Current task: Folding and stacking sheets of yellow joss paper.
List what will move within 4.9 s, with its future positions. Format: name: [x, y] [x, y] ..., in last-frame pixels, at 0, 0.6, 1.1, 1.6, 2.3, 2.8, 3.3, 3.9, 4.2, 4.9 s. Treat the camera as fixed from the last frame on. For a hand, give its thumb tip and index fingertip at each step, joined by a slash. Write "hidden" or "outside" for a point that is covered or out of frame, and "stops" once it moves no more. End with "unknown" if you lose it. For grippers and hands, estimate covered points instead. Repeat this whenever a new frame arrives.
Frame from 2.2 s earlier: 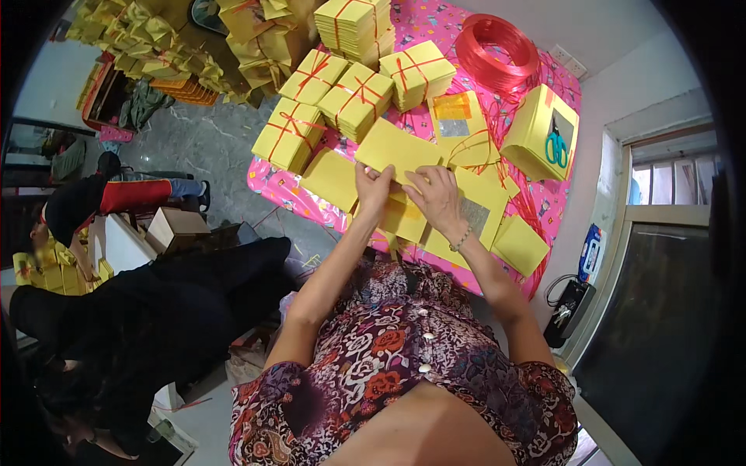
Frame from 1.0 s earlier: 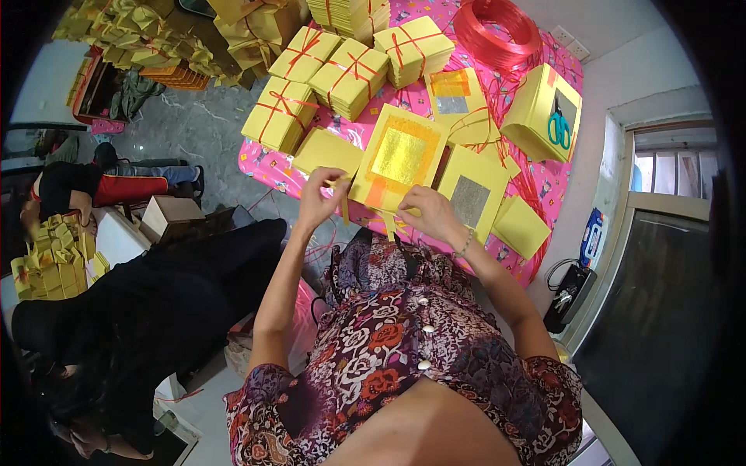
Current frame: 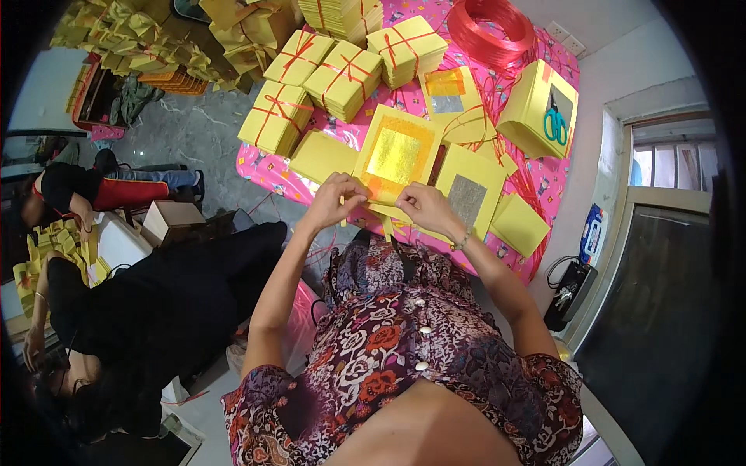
yellow joss paper sheet: [396, 157] [401, 136] [399, 137] [400, 138] [402, 137] [405, 136] [406, 137] [405, 135] [399, 130] [322, 159]
left hand: [364, 205]/[367, 198] [412, 179]/[417, 148] unknown
right hand: [400, 203]/[403, 204] [424, 122]/[429, 123] [411, 118]/[409, 113] [412, 119]/[409, 114] [420, 120]/[419, 112] [419, 169]/[423, 166] [413, 168]/[423, 164] [409, 171]/[419, 155] [413, 157]/[417, 146] [395, 222]/[396, 204]

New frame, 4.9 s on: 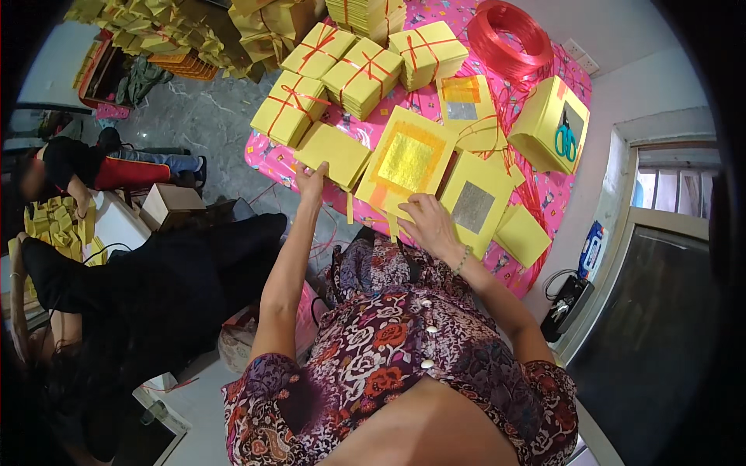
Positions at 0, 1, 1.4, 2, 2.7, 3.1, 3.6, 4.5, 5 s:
yellow joss paper sheet: [406, 164] [413, 164] [416, 162] [421, 153] [418, 150] [415, 153] [422, 141] [428, 127] [426, 127]
left hand: [325, 162]/[312, 158] [369, 203]/[373, 195] [369, 198]/[374, 193] [377, 198]/[376, 175] [394, 231]/[406, 218] [387, 231]/[397, 219] [398, 199]/[408, 174] [427, 180]/[430, 146] [428, 181]/[431, 146]
right hand: [403, 223]/[405, 206] [404, 210]/[409, 210] [404, 208]/[410, 209] [422, 178]/[424, 180] [412, 189]/[415, 197] [410, 195]/[413, 203] [429, 153]/[428, 160] [428, 119]/[422, 117] [424, 120]/[420, 117]

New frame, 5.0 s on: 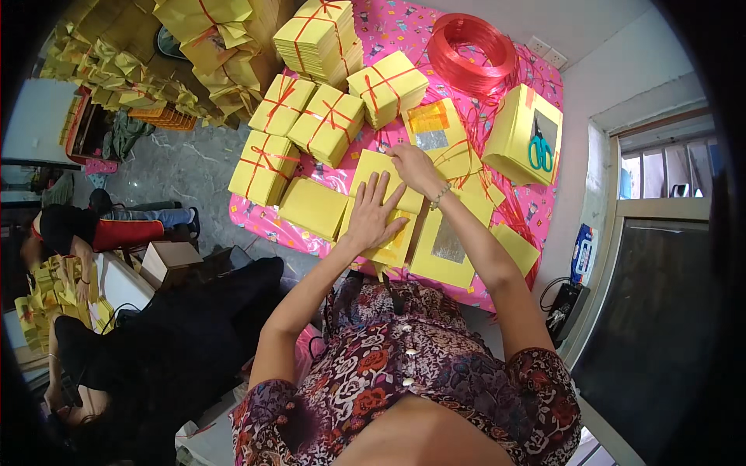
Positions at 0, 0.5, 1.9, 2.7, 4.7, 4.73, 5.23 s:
yellow joss paper sheet: [387, 179] [387, 180] [391, 181] [390, 178] [310, 207] stops
yellow joss paper sheet: hidden hidden [386, 235] [386, 235] [382, 207] stops
left hand: [406, 219]/[403, 184] [406, 220]/[402, 184] [391, 234]/[384, 184] [367, 200]/[350, 179] [353, 250]/[355, 237] [353, 248]/[354, 237] [355, 242]/[351, 219]
right hand: [394, 158]/[390, 155] [393, 158]/[390, 156] [400, 208]/[408, 205] [398, 209]/[402, 192] [386, 248]/[392, 245] [386, 248]/[392, 245] [390, 242]/[394, 232]

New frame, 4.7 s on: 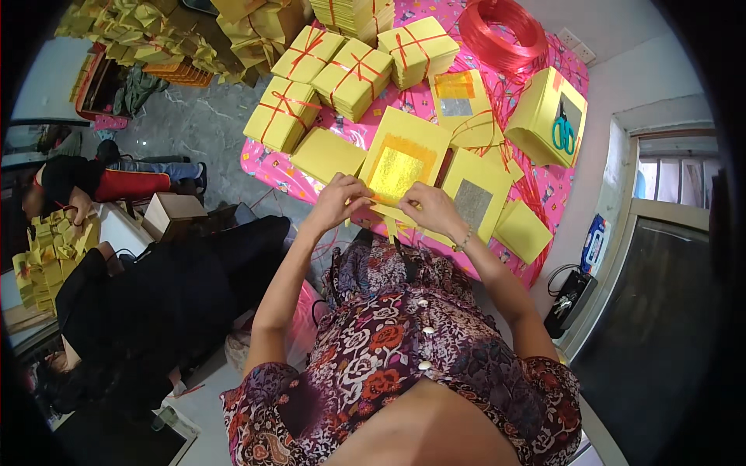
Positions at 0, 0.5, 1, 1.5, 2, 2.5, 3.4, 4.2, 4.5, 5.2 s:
yellow joss paper sheet: [402, 163] [406, 158] [408, 138] [408, 140] [408, 138] [409, 137] [413, 140] [410, 133] [394, 130] [327, 157]
left hand: [367, 204]/[370, 193] [371, 196]/[369, 170] [420, 187]/[424, 151] unknown
right hand: [402, 207]/[408, 205] [406, 202]/[411, 192] [427, 131]/[431, 124] [420, 127]/[420, 118] [419, 126]/[417, 118] [425, 128]/[428, 119] [420, 172]/[426, 169] [423, 167]/[427, 158] [414, 171]/[424, 163] [319, 353]/[308, 306]

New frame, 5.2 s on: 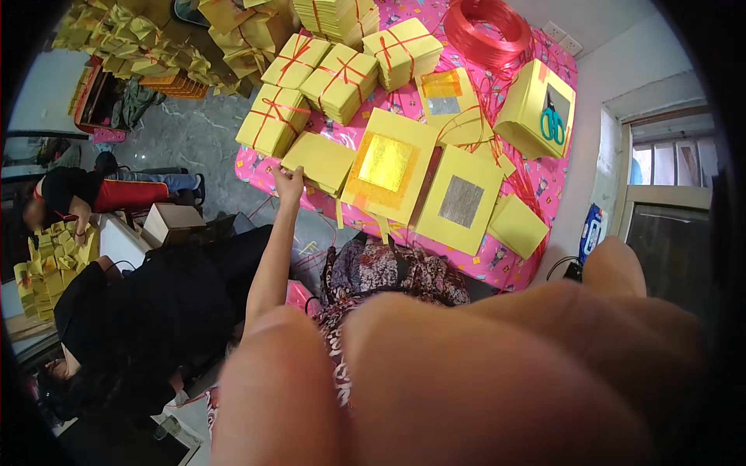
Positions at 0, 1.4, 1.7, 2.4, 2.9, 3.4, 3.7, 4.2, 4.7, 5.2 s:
yellow joss paper sheet: [388, 165] [387, 162] [388, 162] [387, 162] [392, 150] [393, 137] stops
left hand: [298, 167]/[284, 162] [344, 195]/[342, 181] [358, 211]/[361, 199] [360, 198]/[360, 198] [357, 180]/[352, 156] [405, 182]/[408, 150] [406, 185]/[409, 152] unknown
right hand: [277, 315]/[257, 253] [390, 221]/[396, 202] [391, 217]/[397, 209] [393, 208]/[397, 209] [405, 171]/[409, 173] [417, 122]/[422, 122] [409, 121]/[411, 116] [403, 121]/[401, 119] [404, 124]/[402, 119] [408, 166]/[413, 164]

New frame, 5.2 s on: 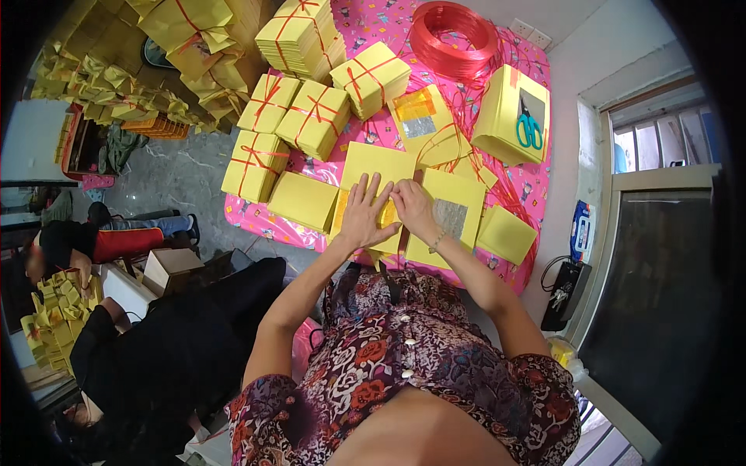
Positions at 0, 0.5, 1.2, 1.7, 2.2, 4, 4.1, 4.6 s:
yellow joss paper sheet: [378, 170] [378, 171] [380, 167] [365, 169] [302, 197] stops
yellow joss paper sheet: hidden [367, 232] [367, 232] [367, 232] [367, 232] [364, 211] stops
right hand: [393, 195]/[398, 192] [387, 197]/[396, 191] [386, 199]/[388, 181] [368, 202]/[367, 189] [397, 230]/[394, 221] [384, 235]/[388, 235] stops

